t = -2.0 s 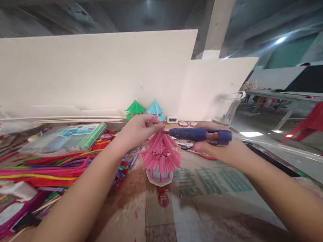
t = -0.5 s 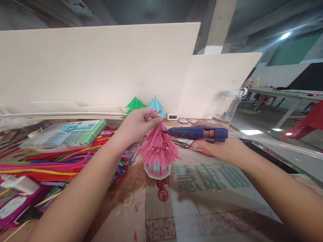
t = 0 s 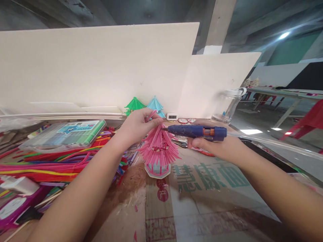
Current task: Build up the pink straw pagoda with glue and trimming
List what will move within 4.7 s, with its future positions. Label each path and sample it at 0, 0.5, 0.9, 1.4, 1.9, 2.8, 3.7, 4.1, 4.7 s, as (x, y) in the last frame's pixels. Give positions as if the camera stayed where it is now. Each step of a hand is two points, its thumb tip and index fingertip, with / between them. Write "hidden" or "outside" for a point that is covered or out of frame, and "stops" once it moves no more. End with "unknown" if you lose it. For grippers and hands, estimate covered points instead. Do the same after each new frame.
blue hot glue gun: (196, 132) (195, 130) (195, 132) (193, 134) (191, 136) (187, 141) (190, 138) stops
right hand: (186, 141)/(189, 140) (186, 139)/(188, 137) (184, 141)/(186, 131) (183, 143)/(181, 132) (181, 145)/(185, 137) (180, 154)/(181, 143) (181, 148)/(186, 142) (181, 145)/(184, 139) (181, 148)/(185, 142)

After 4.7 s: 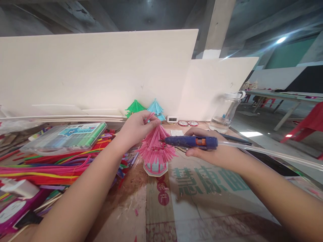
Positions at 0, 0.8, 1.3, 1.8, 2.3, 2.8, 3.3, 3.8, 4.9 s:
blue hot glue gun: (190, 141) (189, 147) (191, 149) (200, 121) (183, 127) (183, 126) (185, 126) (188, 127) (188, 127)
long pink straw: hidden hidden hidden hidden (119, 157) (130, 147) (190, 164) (168, 124) (195, 182)
left hand: (160, 121)/(156, 128) (159, 121)/(155, 128) (160, 120)/(155, 127) (160, 121)/(156, 127) (142, 96)/(144, 105) (146, 98)/(148, 103) (164, 105)/(155, 109) (166, 115)/(163, 119) (162, 122)/(159, 126)
right hand: (182, 151)/(186, 145) (183, 158)/(184, 149) (186, 160)/(188, 152) (196, 125)/(197, 129) (182, 131)/(183, 129) (188, 134)/(189, 131) (184, 117)/(177, 130) (175, 130)/(180, 145) (173, 141)/(177, 150)

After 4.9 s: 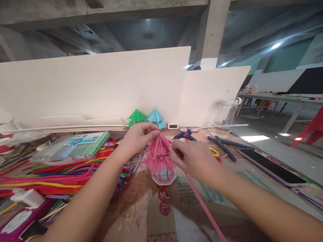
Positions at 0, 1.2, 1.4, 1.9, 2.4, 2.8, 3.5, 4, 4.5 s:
long pink straw: (194, 190) (190, 192) (190, 192) (190, 193) (187, 192) (187, 192) (188, 192) (182, 191) (181, 192)
left hand: (161, 131)/(159, 134) (161, 131)/(159, 136) (161, 132)/(159, 135) (165, 136)/(161, 136) (161, 132)/(160, 136) (161, 132)/(160, 136) (164, 136)/(161, 137) stops
right hand: (172, 149)/(177, 157) (168, 152)/(169, 157) (167, 152)/(170, 158) (167, 152)/(169, 158) (168, 155)/(171, 159) (168, 154)/(171, 158) (168, 151)/(170, 155) (169, 151)/(174, 160) (172, 161)/(180, 169)

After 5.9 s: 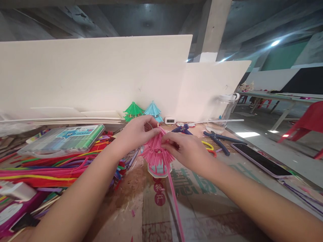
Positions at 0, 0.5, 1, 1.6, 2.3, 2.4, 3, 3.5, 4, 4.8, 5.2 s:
pink straw pagoda: (158, 152) (158, 152) (159, 152) (159, 152) (159, 152) (159, 152) (158, 152) (158, 153) (156, 144) stops
left hand: (161, 129)/(158, 130) (161, 129)/(158, 130) (162, 129)/(159, 130) (162, 129)/(159, 130) (162, 129)/(159, 130) (162, 129)/(159, 130) (162, 129)/(159, 130) (161, 129)/(159, 130) (155, 121)/(153, 123) (158, 123)/(156, 124) (159, 124)/(156, 125)
right hand: (165, 144)/(162, 145) (166, 141)/(162, 143) (165, 141)/(162, 143) (166, 140)/(161, 140) (164, 142)/(161, 141) (164, 142)/(161, 142) (164, 147)/(162, 142) (165, 145)/(161, 147) (162, 145)/(165, 151) (160, 139)/(169, 148) (159, 141)/(167, 148)

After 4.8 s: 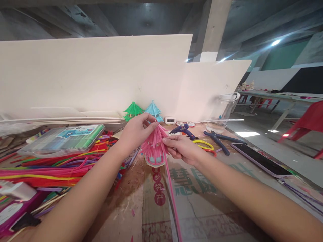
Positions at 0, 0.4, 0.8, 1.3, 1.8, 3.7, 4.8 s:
pink straw pagoda: (155, 145) (155, 145) (156, 145) (157, 144) (158, 144) (157, 152) (153, 149)
long pink straw: (170, 183) (170, 183) (170, 182) (169, 182) (170, 183) (158, 185) (153, 184)
red and yellow scissors: (203, 147) (203, 147) (203, 147) (203, 147) (203, 147) (197, 149) hidden
left hand: (158, 123)/(156, 124) (159, 124)/(156, 125) (158, 130)/(157, 125) (156, 122)/(155, 124) (160, 122)/(158, 121) (161, 127)/(163, 126) (156, 121)/(157, 127)
right hand: (160, 139)/(169, 147) (159, 140)/(167, 147) (161, 139)/(171, 149) (181, 127)/(186, 133) (184, 125)/(190, 131) (203, 150)/(190, 141) unknown

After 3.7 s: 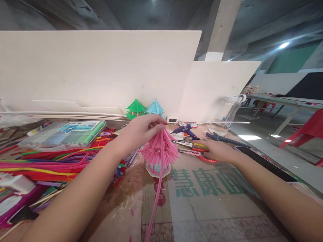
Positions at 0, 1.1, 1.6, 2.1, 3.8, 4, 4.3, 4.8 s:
pink straw pagoda: (159, 151) (155, 148) (151, 144) (156, 149) (154, 142) (156, 145) stops
long pink straw: (159, 186) (154, 183) (150, 182) (157, 186) (153, 185) (155, 184) stops
red and yellow scissors: (199, 150) hidden hidden (200, 160) hidden (200, 168) (202, 182) (202, 182)
left hand: (164, 126)/(167, 125) (160, 120)/(160, 125) (156, 116)/(155, 123) (163, 121)/(164, 127) (151, 115)/(153, 120) (154, 116)/(155, 122) (155, 116)/(156, 124) (157, 118)/(158, 124)

